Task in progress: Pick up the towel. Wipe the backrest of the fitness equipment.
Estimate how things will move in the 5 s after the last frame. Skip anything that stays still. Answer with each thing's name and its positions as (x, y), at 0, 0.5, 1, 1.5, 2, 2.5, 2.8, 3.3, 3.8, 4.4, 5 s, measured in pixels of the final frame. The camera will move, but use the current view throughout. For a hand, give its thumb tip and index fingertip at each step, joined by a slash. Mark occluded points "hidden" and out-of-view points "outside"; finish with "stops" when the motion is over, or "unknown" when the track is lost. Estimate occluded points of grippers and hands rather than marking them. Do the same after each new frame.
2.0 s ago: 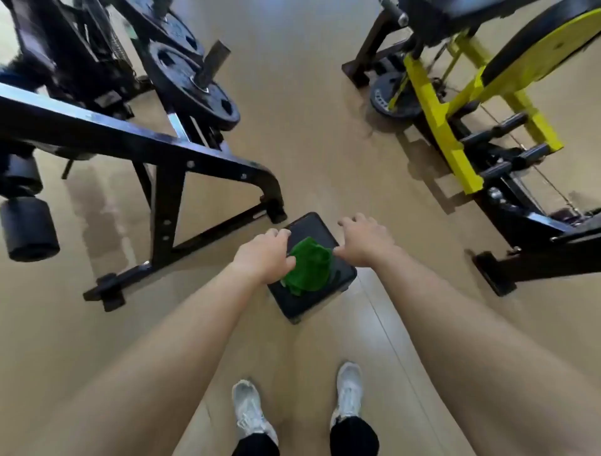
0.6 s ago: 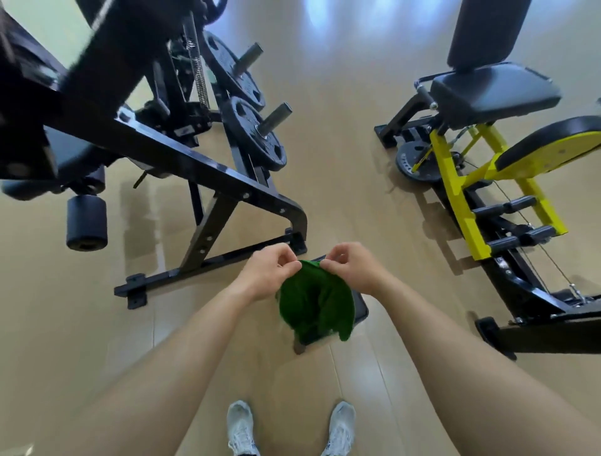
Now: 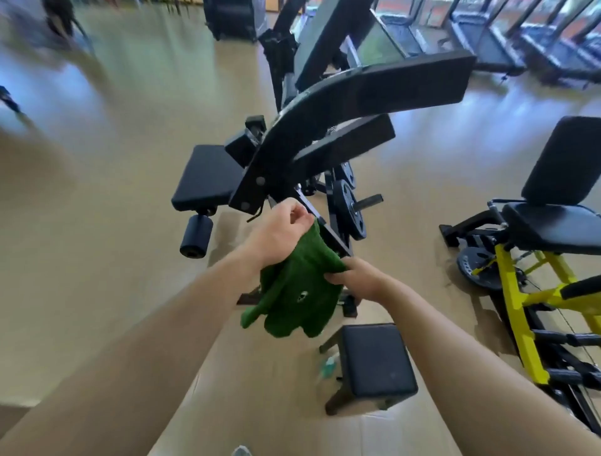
green towel: (299, 285) (165, 226) (143, 117) (167, 59) (228, 17) outside outside outside outside outside outside
left hand: (311, 214)/(307, 222) (140, 238)/(154, 233) (134, 104)/(144, 117) (162, 40)/(184, 55) (235, 10)/(244, 17) outside outside outside outside outside outside
right hand: (323, 279)/(323, 281) (166, 163)/(174, 174) (136, 76)/(148, 89) (208, 46)/(220, 48) (305, 12)/(322, 2) outside outside outside outside outside outside

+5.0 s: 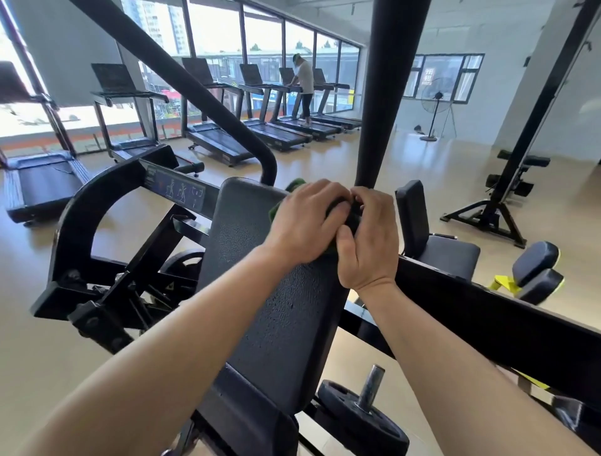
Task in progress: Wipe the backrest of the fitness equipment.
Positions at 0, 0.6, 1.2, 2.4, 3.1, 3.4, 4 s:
green towel: (299, 193) (296, 191) (254, 194) (257, 284) (218, 307) (217, 314) (236, 328)
left hand: (341, 202)/(346, 204) (327, 215)/(329, 207) (249, 204)/(239, 178) (305, 290)/(281, 256) (244, 299)/(239, 287) (269, 314)/(241, 306) (206, 275)/(185, 270)
right hand: (342, 220)/(351, 194) (341, 218)/(348, 193) (341, 222)/(347, 201) (341, 221)/(345, 208) stops

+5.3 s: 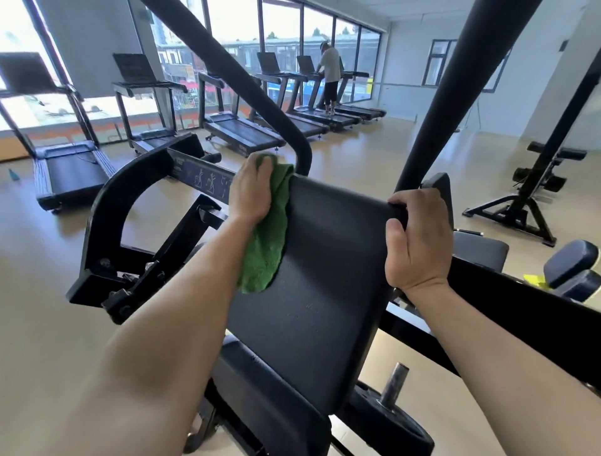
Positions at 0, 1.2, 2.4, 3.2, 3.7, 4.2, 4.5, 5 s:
green towel: (269, 226) (382, 295) (327, 220) (354, 284) (289, 288) (252, 227) (234, 289) (252, 229)
left hand: (264, 162)/(269, 162) (404, 178)/(419, 171) (352, 251)/(359, 214) (321, 308)/(336, 282) (260, 323)/(254, 288) (217, 286)/(228, 276) (213, 319)/(224, 320) (212, 257)/(212, 243)
right hand: (391, 219)/(391, 204) (402, 220)/(422, 170) (365, 240)/(401, 200) (356, 296)/(385, 264) (263, 310)/(252, 275) (218, 257)/(228, 239) (209, 298)/(206, 282) (224, 257)/(236, 261)

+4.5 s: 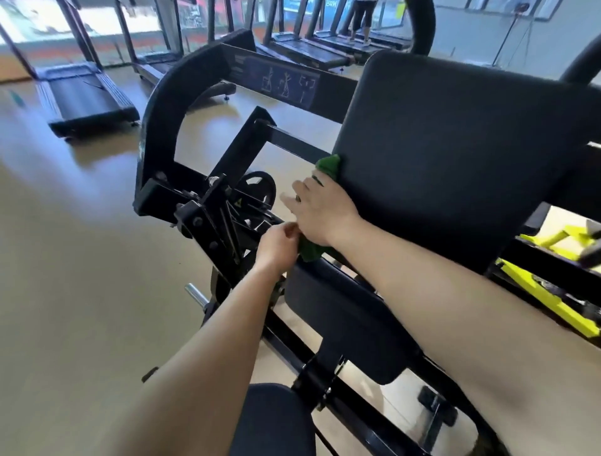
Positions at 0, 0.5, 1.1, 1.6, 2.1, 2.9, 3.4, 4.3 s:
green towel: (321, 202) (352, 132) (328, 162) (304, 233) (356, 275) (503, 305) (414, 334) (420, 231)
left hand: (297, 233)/(304, 236) (304, 163)/(300, 149) (322, 156)/(325, 168) (298, 227)/(298, 228) (353, 271)/(354, 266) (461, 327)/(471, 329) (391, 311)/(396, 308) (360, 287)/(371, 278)
right hand: (297, 209)/(289, 194) (319, 163)/(326, 170) (365, 197)/(360, 173) (357, 267)/(348, 255) (399, 330)/(390, 313) (500, 308)/(534, 296) (457, 316)/(444, 302) (396, 251)/(379, 226)

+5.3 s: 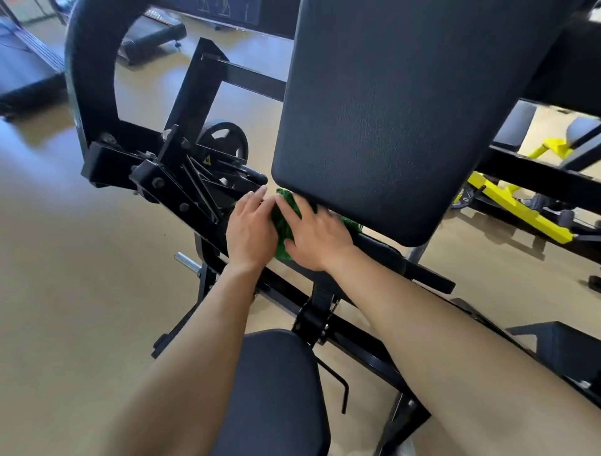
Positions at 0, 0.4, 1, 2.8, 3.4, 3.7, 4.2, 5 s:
green towel: (293, 218) (366, 247) (289, 207) (289, 261) (286, 231) (286, 228) (275, 236) (349, 253)
left hand: (263, 212)/(271, 195) (364, 264)/(370, 240) (266, 213)/(267, 198) (264, 227)/(288, 230) (264, 233)/(295, 227) (277, 238)/(307, 231) (280, 248)/(298, 239) (328, 270)/(333, 281)
right hand: (285, 237)/(280, 193) (369, 273)/(367, 245) (265, 254)/(268, 201) (294, 318)/(293, 289) (302, 285)/(296, 243) (303, 282)/(294, 242) (299, 278)/(281, 242) (349, 293)/(346, 257)

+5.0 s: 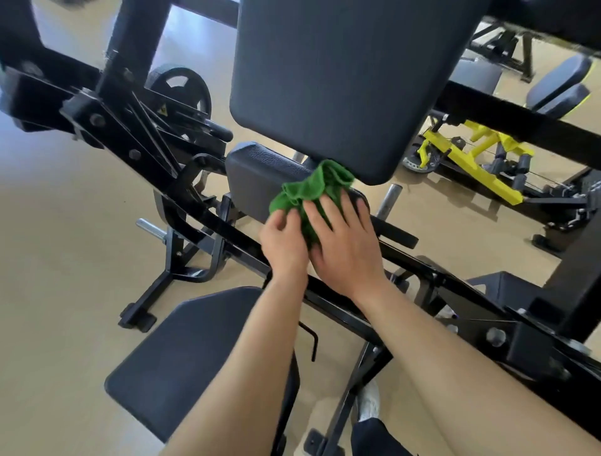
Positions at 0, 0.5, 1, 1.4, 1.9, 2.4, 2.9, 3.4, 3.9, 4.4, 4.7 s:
green towel: (315, 196) (349, 217) (324, 262) (318, 261) (321, 256) (247, 216) (259, 224) (230, 156) (254, 217) (362, 250) (349, 217)
left hand: (293, 213)/(299, 224) (345, 221)/(347, 221) (318, 263)/(316, 254) (314, 256)/(314, 259) (302, 248)/(313, 246) (237, 207)/(246, 206) (241, 219)/(253, 213) (219, 144)/(230, 138) (251, 214)/(244, 213) (357, 247)/(354, 255) (327, 239)/(332, 252)
right hand: (315, 236)/(312, 200) (346, 244)/(365, 213) (348, 263)/(331, 254) (321, 279)/(320, 265) (342, 280)/(342, 263) (306, 285)/(297, 279) (291, 258)/(286, 256) (282, 248)/(270, 257) (307, 277)/(294, 283) (376, 249)/(353, 242) (341, 218)/(350, 213)

